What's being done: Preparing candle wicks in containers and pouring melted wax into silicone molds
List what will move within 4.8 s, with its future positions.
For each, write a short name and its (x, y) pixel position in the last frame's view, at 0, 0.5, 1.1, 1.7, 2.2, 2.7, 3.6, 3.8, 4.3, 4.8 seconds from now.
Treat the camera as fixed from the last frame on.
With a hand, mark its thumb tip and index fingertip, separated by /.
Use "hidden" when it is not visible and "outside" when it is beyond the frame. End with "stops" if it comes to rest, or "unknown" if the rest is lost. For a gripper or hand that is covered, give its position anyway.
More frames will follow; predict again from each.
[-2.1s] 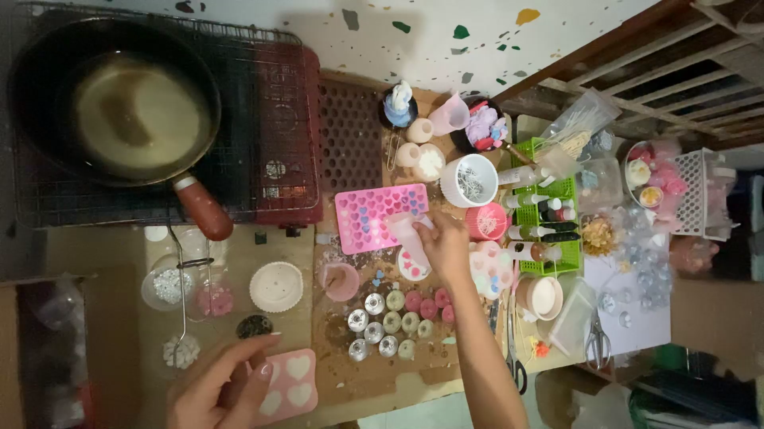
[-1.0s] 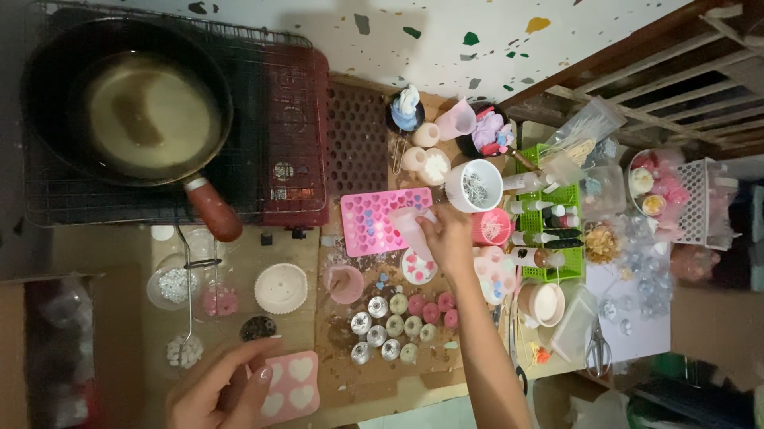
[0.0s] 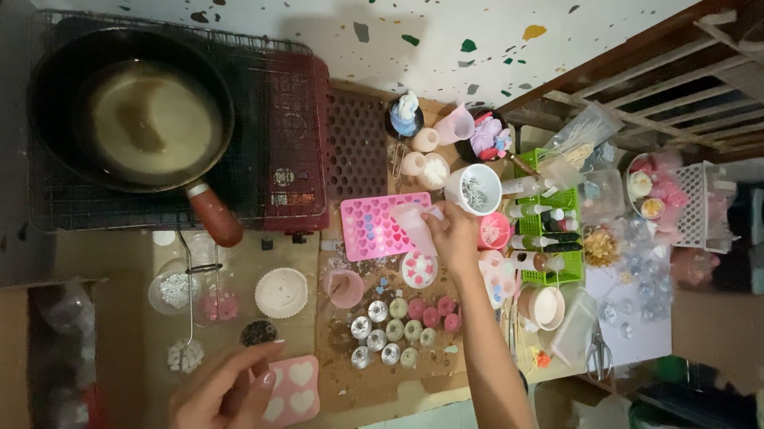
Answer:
translucent plastic pouring jug: (414, 226) (411, 223) (414, 225) (437, 253) (429, 264) (430, 265) (442, 253) (444, 243) (428, 218) (421, 216)
left hand: (266, 386)/(273, 354) (267, 387)/(277, 356) (273, 389)/(282, 359) (284, 395)/(299, 365) (287, 400)/(297, 370) (288, 405)/(299, 374) (290, 408)/(301, 375) (289, 406)/(299, 376) (277, 415)/(288, 381) (270, 416)/(279, 382)
right hand: (427, 216)/(434, 210) (419, 215)/(428, 204) (426, 217)/(433, 212) (451, 245)/(458, 237) (437, 255)/(444, 244) (439, 257)/(446, 247) (455, 248)/(463, 243) (457, 235)/(463, 229) (440, 211)/(448, 200) (428, 208)/(434, 196)

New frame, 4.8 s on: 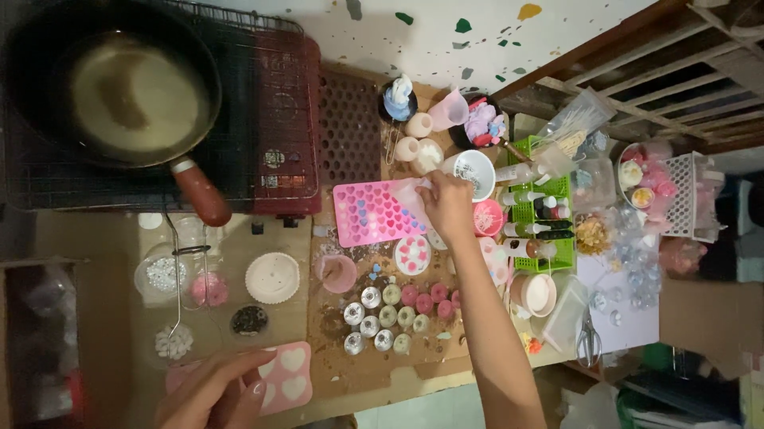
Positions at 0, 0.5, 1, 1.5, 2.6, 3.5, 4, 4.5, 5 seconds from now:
translucent plastic pouring jug: (413, 200) (414, 198) (428, 204) (443, 323) (595, 397) (536, 369) (429, 337) (355, 287) (365, 298)
left hand: (261, 393)/(269, 359) (263, 391)/(272, 358) (264, 395)/(273, 361) (257, 404)/(270, 368) outside outside outside outside outside
right hand: (421, 192)/(426, 180) (422, 189)/(429, 176) (445, 201)/(452, 193) (479, 339)/(505, 345) (629, 414)/(648, 418) (572, 371)/(584, 365) (444, 324)/(442, 312) (353, 276)/(344, 257) (361, 278)/(347, 256)

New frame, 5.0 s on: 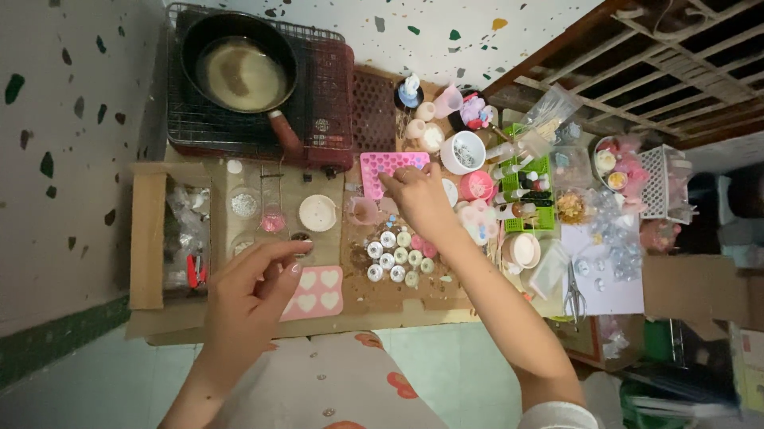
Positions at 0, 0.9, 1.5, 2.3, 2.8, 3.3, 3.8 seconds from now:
translucent plastic pouring jug: (394, 205) (395, 210) (322, 203) (309, 203) stops
left hand: (296, 273)/(309, 251) (274, 279)/(285, 251) (262, 276)/(270, 250) (455, 284)/(469, 251) (534, 208)/(554, 211) (470, 238)/(468, 229) (496, 226)/(491, 202)
right hand: (391, 191)/(381, 174) (406, 197)/(413, 191) (331, 216)/(338, 207) (426, 255)/(420, 254) (525, 224)/(533, 210) (522, 192)/(527, 187) (539, 189)/(539, 189)

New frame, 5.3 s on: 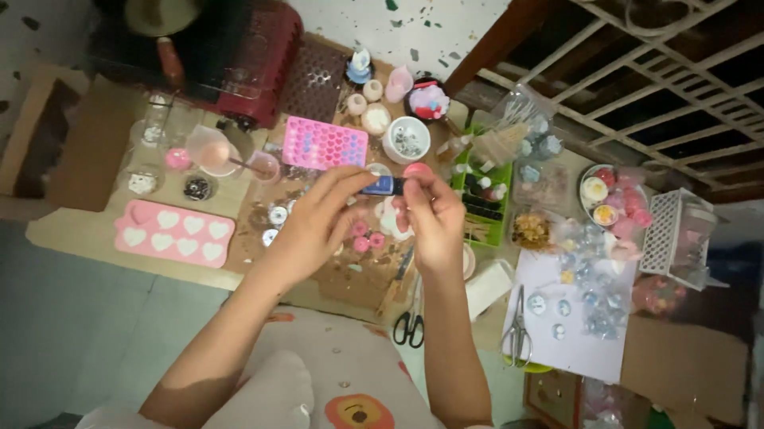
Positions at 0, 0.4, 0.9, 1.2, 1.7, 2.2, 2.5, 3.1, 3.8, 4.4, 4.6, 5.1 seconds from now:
small dark blue dye bottle: (380, 186) (303, 208) (265, 201) (251, 191) (267, 155) (267, 154) (271, 155) (259, 149) (337, 211) hidden hidden hidden
small black bottle cap: (400, 186) (320, 197) (278, 207) (269, 191) (323, 209) (328, 220) (331, 219) (307, 204) (352, 220) hidden hidden hidden
left hand: (363, 210)/(373, 180) (295, 231)/(307, 196) (259, 207)/(272, 195) (248, 193)/(258, 186) (263, 166)/(260, 169) (273, 171)/(263, 167) (274, 170)/(267, 166) (252, 139)/(258, 146) (327, 196)/(326, 201) (442, 247)/(441, 211) (405, 231)/(405, 199) (363, 197)/(362, 178)
right hand: (412, 182)/(406, 174) (326, 170)/(321, 206) (273, 203)/(278, 210) (276, 193)/(278, 188) (321, 208)/(327, 201) (328, 220)/(334, 213) (331, 221)/(336, 214) (301, 212)/(316, 199) (366, 222)/(368, 209) (531, 225)/(531, 225) (527, 214)/(529, 212) (497, 204)/(502, 190)

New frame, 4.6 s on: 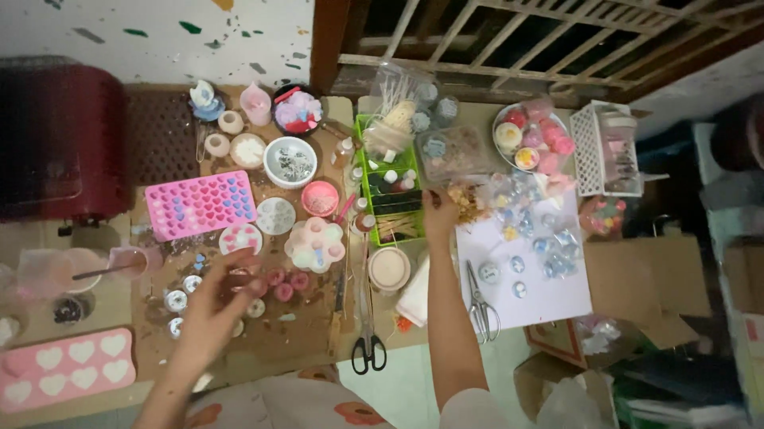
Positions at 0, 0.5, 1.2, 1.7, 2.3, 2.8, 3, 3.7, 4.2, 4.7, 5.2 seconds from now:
clear bottle with white label: (344, 153) (344, 153) (344, 153) (343, 145) (310, 177) (207, 337) (139, 409) (42, 374) outside (34, 305) (80, 268)
clear bottle's cap: hidden hidden hidden (354, 136) (326, 156) (200, 325) (109, 412) hidden hidden hidden hidden
thin dark stirring stick: (101, 272) (101, 272) (101, 272) (101, 272) (101, 272) (101, 272) (101, 272) (101, 272) (110, 273) (121, 276) (157, 268)
left hand: (260, 290)/(253, 251) (183, 279)/(182, 254) (108, 301)/(129, 277) (72, 361)/(76, 393) (200, 310)/(173, 286) (181, 383)/(161, 318) outside/(120, 402) (18, 402)/outside outside outside (28, 295)/(32, 270)
right hand: (426, 194)/(428, 190) (393, 194)/(395, 177) (367, 195)/(377, 193) (347, 146)/(362, 135) (324, 158)/(316, 153) (184, 331)/(200, 330) outside/(88, 407) (265, 264)/(273, 254) (129, 297)/(126, 265) (126, 282)/(125, 275) (178, 274)/(175, 269)

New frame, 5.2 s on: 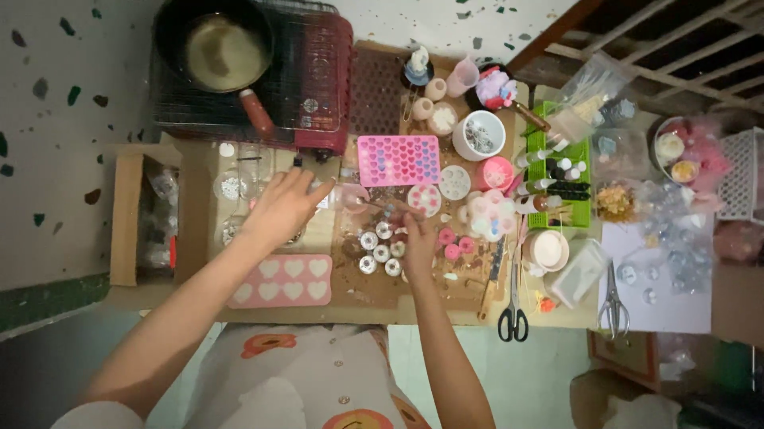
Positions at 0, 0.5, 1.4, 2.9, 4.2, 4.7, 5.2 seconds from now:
clear bottle with white label: (322, 194) (326, 189) (328, 186) (324, 196) (501, 244) (547, 166) hidden
clear bottle's cap: hidden hidden hidden hidden (560, 250) (577, 167) hidden
left hand: (311, 206)/(326, 186) (318, 196)/(333, 181) (317, 192)/(336, 175) (337, 222)/(328, 180) (493, 269)/(513, 230) (542, 204)/(556, 152) unknown
right hand: (408, 214)/(402, 209) (412, 212)/(403, 207) (408, 213)/(398, 205) (436, 225)/(441, 222) (566, 243)/(582, 254) (570, 165)/(571, 175) (529, 116)/(536, 124)

